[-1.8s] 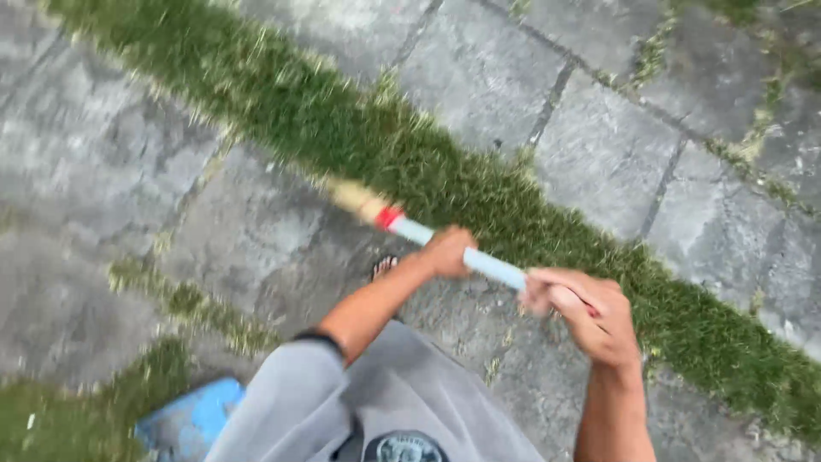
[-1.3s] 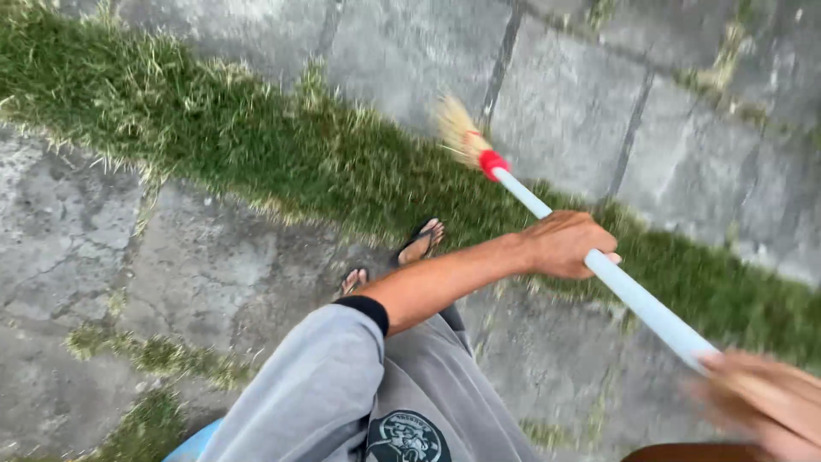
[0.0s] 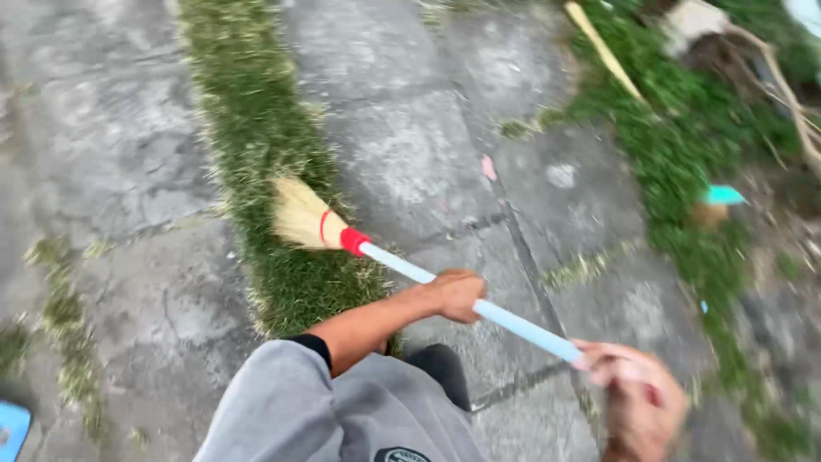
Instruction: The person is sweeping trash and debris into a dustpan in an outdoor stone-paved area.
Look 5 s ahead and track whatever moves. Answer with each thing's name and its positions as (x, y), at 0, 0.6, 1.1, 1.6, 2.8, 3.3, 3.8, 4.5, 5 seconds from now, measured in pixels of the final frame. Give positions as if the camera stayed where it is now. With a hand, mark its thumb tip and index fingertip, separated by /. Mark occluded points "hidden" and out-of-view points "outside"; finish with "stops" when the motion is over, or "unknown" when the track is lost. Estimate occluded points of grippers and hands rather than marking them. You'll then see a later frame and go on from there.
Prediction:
straw broom with pale blue handle and red collar: (423, 277) (514, 149) (525, 28) outside outside outside outside outside outside
left hand: (474, 310)/(473, 308) (522, 179)/(518, 176) (582, 46)/(563, 42) (483, 10)/(479, 12) outside outside outside outside outside
right hand: (624, 366)/(600, 358) (606, 147)/(590, 145) outside outside unknown

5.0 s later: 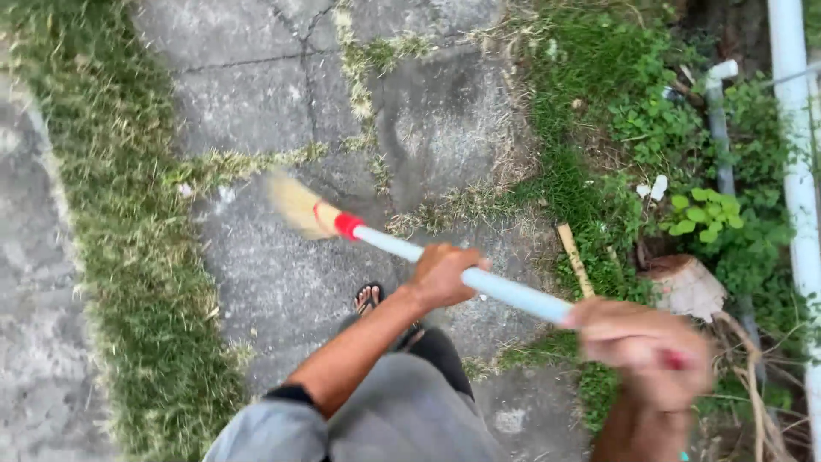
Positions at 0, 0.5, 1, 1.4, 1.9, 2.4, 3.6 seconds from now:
straw broom with pale blue handle and red collar: (443, 266) (519, 164) (660, 75) (595, 61) outside outside outside
left hand: (485, 275)/(481, 274) (542, 193)/(534, 191) (690, 101)/(667, 110) (601, 91)/(582, 104) outside outside outside
right hand: (650, 354)/(610, 329) (611, 222)/(590, 217) outside (748, 54)/(721, 61) outside outside outside

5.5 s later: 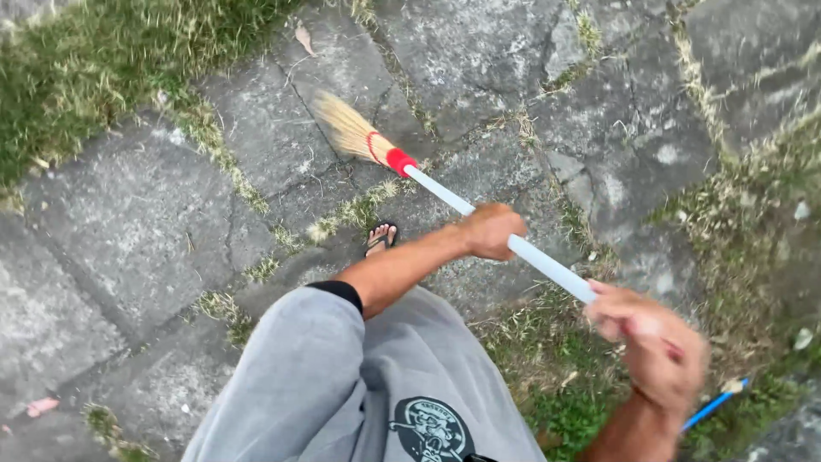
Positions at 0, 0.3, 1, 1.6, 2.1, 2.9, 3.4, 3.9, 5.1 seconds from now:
straw broom with pale blue handle and red collar: (488, 225) (627, 267) (694, 328) (705, 322) outside outside outside outside outside
left hand: (516, 254)/(515, 252) (673, 318)/(653, 309) (711, 384)/(684, 365) (674, 344)/(673, 341) (781, 318)/(787, 312) outside/(816, 197) outside (807, 115)/(803, 113) outside

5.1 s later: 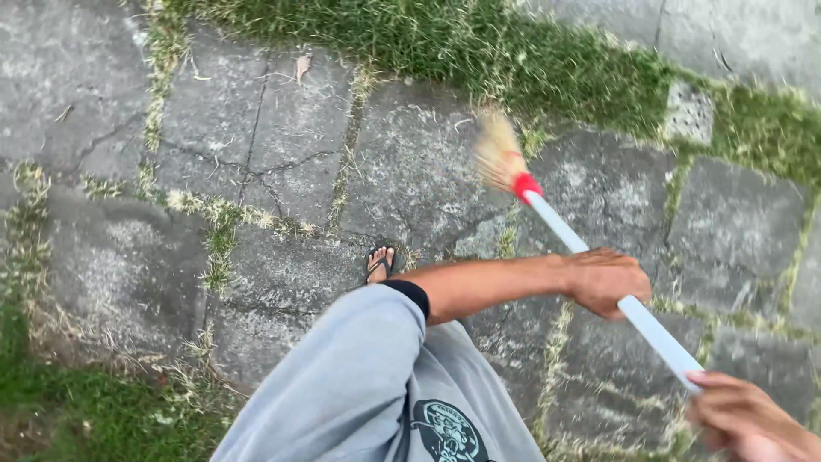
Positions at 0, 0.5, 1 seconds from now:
straw broom with pale blue handle and red collar: (584, 254) (560, 181) (668, 139)
left hand: (614, 301)/(611, 296) (582, 211)/(576, 207) (682, 163)/(662, 160)
right hand: (702, 397)/(688, 375) (754, 236)/(723, 250) (768, 132)/(744, 140)

